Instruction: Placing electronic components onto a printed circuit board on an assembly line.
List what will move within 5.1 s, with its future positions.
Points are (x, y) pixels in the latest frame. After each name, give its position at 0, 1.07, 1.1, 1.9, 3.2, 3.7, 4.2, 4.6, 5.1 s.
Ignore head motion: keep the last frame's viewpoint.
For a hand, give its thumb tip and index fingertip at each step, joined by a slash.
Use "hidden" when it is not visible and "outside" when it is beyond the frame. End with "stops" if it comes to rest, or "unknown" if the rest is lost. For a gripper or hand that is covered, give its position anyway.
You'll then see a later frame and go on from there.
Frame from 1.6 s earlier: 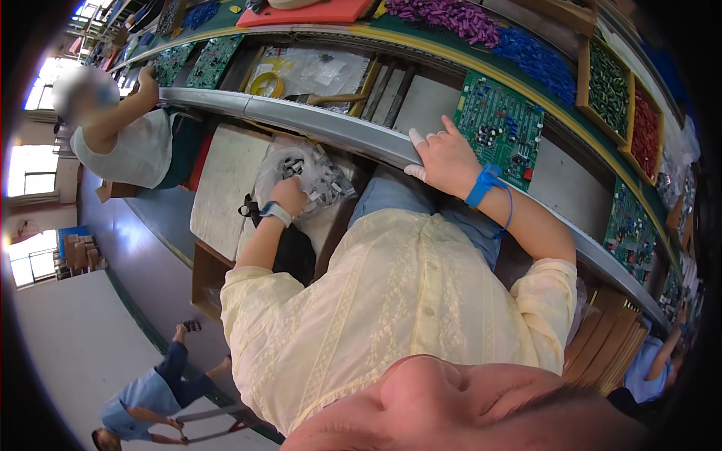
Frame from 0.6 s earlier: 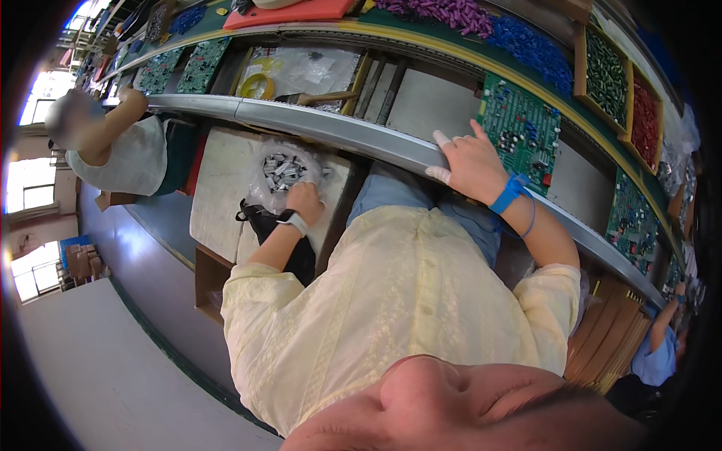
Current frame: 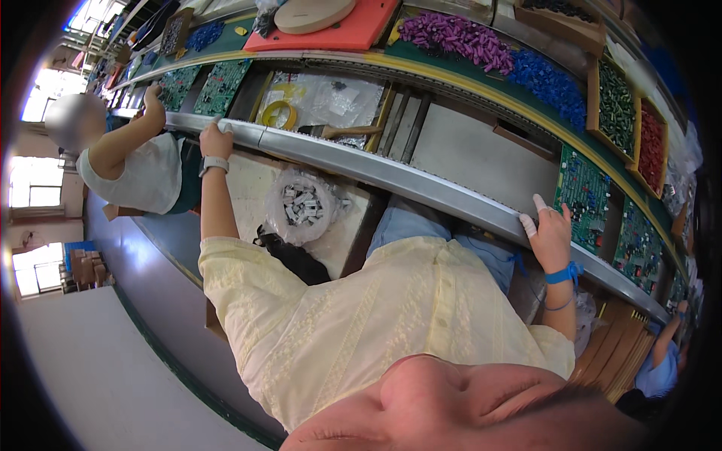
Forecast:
green circuit board: (583, 197) (634, 237) (635, 237) (641, 236) stops
green circuit board: (222, 87) (263, 78) (264, 79) (305, 87) (473, 140) stops
left hand: (231, 124)/(220, 115) (261, 108)/(251, 78) (263, 108)/(253, 78) (313, 119)/(308, 86) (518, 98)/(513, 91) (505, 96)/(507, 85) (471, 105)/(472, 96) (468, 128)/(469, 126) (470, 130)/(468, 128)
right hand: (524, 217)/(538, 197) (589, 226)/(597, 228) (591, 224)/(599, 225) (537, 102)/(536, 94) (515, 133)/(510, 124) (480, 134)/(475, 127) (487, 130)/(483, 125) (518, 109)/(519, 103) (512, 111)/(516, 108)

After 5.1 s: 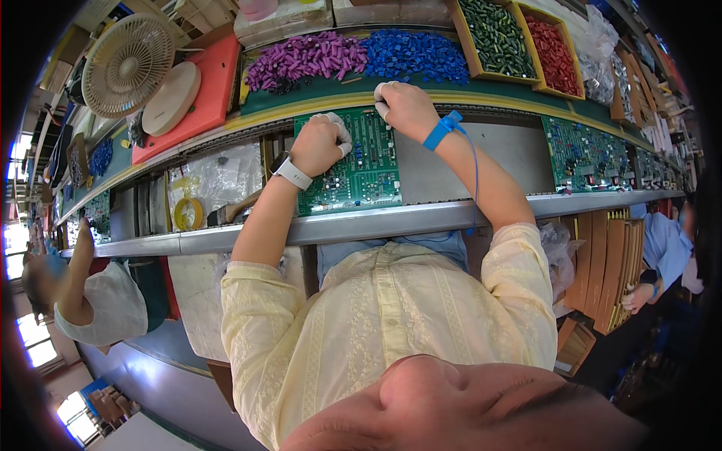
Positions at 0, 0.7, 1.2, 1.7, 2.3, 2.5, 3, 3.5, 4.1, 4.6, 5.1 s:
red capacitor: hidden hidden hidden hidden hidden hidden hidden hidden hidden (493, 107) (407, 169)
left hand: (347, 147)/(345, 145) (327, 104)/(325, 101) (299, 86)/(297, 82) (302, 90)/(304, 84) (331, 162)/(335, 154) (332, 164)/(337, 157) (334, 169)/(335, 162) (326, 151)/(324, 139) (295, 84)/(291, 72) (293, 68)/(292, 62) (292, 77)/(288, 67)
right hand: (381, 104)/(384, 99) (364, 127)/(360, 119) (359, 138)/(352, 135) (358, 137)/(351, 135) (484, 51)/(478, 40) (552, 71)/(553, 70) (551, 76)/(551, 76) (548, 78)/(549, 75) (552, 73)/(552, 68) (485, 105)/(484, 90) (413, 172)/(399, 161)

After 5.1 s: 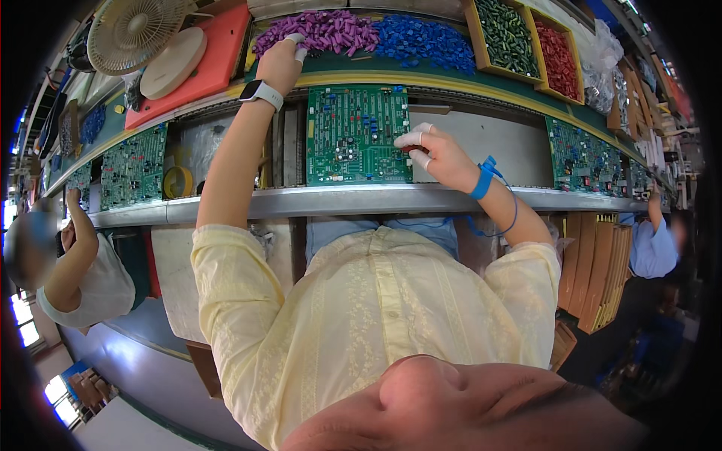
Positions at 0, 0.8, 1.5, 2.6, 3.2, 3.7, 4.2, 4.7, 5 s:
red capacitor: (411, 148) (410, 163) stops
purple capacitor: (300, 46) (320, 138) (323, 163) (330, 172) (326, 177) (330, 179) (339, 174) stops
dark green capacitor: hidden hidden hidden hidden hidden hidden (517, 53) (403, 119) (387, 118)
left hand: (302, 49)/(299, 39) (320, 144)/(321, 132) (319, 167)/(320, 156) (326, 176)/(328, 166) (323, 178)/(325, 173) (326, 183)/(331, 175) (341, 160)/(345, 145) (393, 122)/(393, 112) (361, 138)/(366, 118)
right hand: (416, 152)/(402, 140) (417, 167)/(420, 164) (416, 165)/(415, 158) (423, 154)/(422, 139) (515, 58)/(519, 50) (511, 52)/(516, 48) (518, 54)/(519, 49) (415, 121)/(407, 110) (392, 122)/(383, 109)

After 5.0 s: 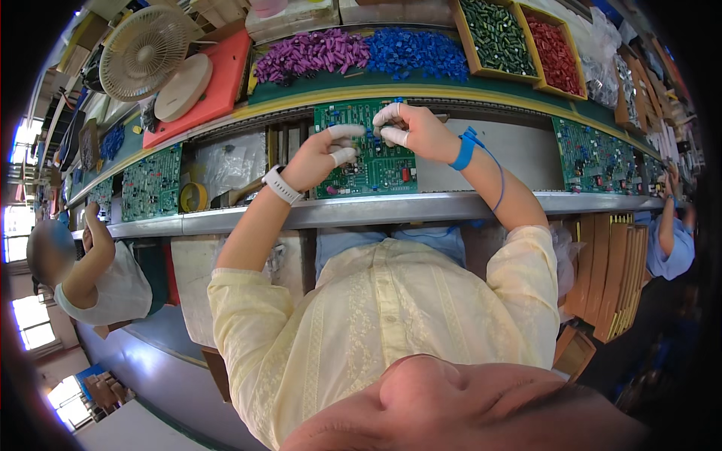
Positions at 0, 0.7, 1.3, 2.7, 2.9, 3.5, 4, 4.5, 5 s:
dark green capacitor: (378, 132) (371, 137) (371, 145) hidden hidden hidden hidden hidden hidden
left hand: (354, 153)/(359, 133) (344, 162)/(346, 153) (350, 165)/(356, 156) (247, 267)/(244, 264) (251, 267)/(247, 260) (212, 243)/(210, 230) (297, 176)/(301, 159) (331, 186)/(335, 173) (334, 187)/(339, 176)
right hand: (383, 135)/(374, 123) (371, 145)/(368, 135) (375, 149)/(369, 145) (411, 152)/(402, 141) (515, 184)/(512, 170) (559, 269)/(560, 267) (553, 250)/(554, 251) (554, 260)/(555, 257) (588, 228)/(585, 217)

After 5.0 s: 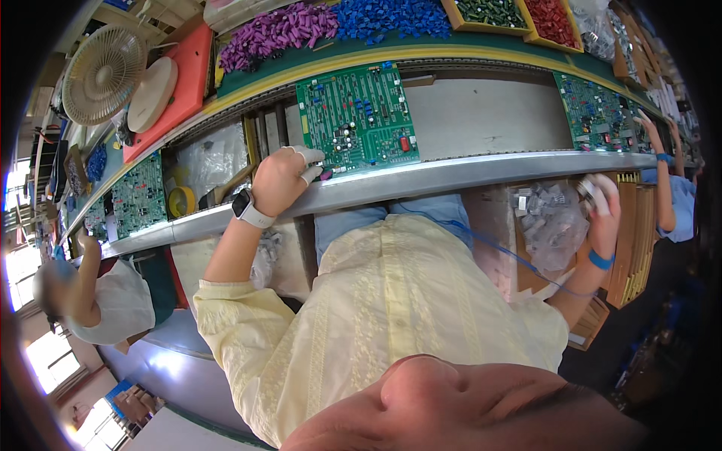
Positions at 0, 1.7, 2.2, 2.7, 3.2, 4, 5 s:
green circuit board: (357, 120) (347, 117) (418, 110) (520, 106) (538, 106) (559, 105) (559, 105)
green circuit board: (140, 195) (140, 195) (158, 187) (176, 179) (221, 159) (317, 130) (325, 129)
red capacitor: hidden hidden hidden hidden hidden (537, 30) (407, 83)
left hand: (316, 170)/(319, 157) (189, 176)/(177, 164) (144, 198)/(137, 202) (154, 193)/(147, 191) (194, 182)/(189, 173) (286, 163)/(284, 146) (279, 110)/(276, 102)
right hand: (593, 188)/(589, 176) (320, 192)/(306, 175) (369, 181)/(369, 159) (472, 140)/(479, 125) (500, 132)/(507, 123) (538, 31)/(539, 27) (417, 93)/(406, 76)

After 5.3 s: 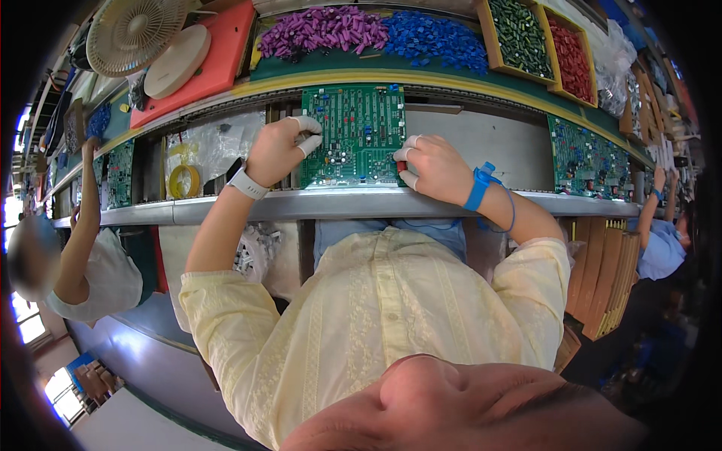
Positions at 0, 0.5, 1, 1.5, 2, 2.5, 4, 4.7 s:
left hand: (317, 139)/(316, 129) (337, 146)/(338, 137) (342, 139)/(341, 132) (343, 144)/(342, 137) (341, 142)/(340, 134) (344, 140)/(343, 134) stops
right hand: (408, 169)/(404, 163) (410, 170)/(410, 166) (428, 98)/(428, 83) (428, 70)/(423, 62) (414, 64)/(414, 60) (419, 67)/(420, 64) unknown

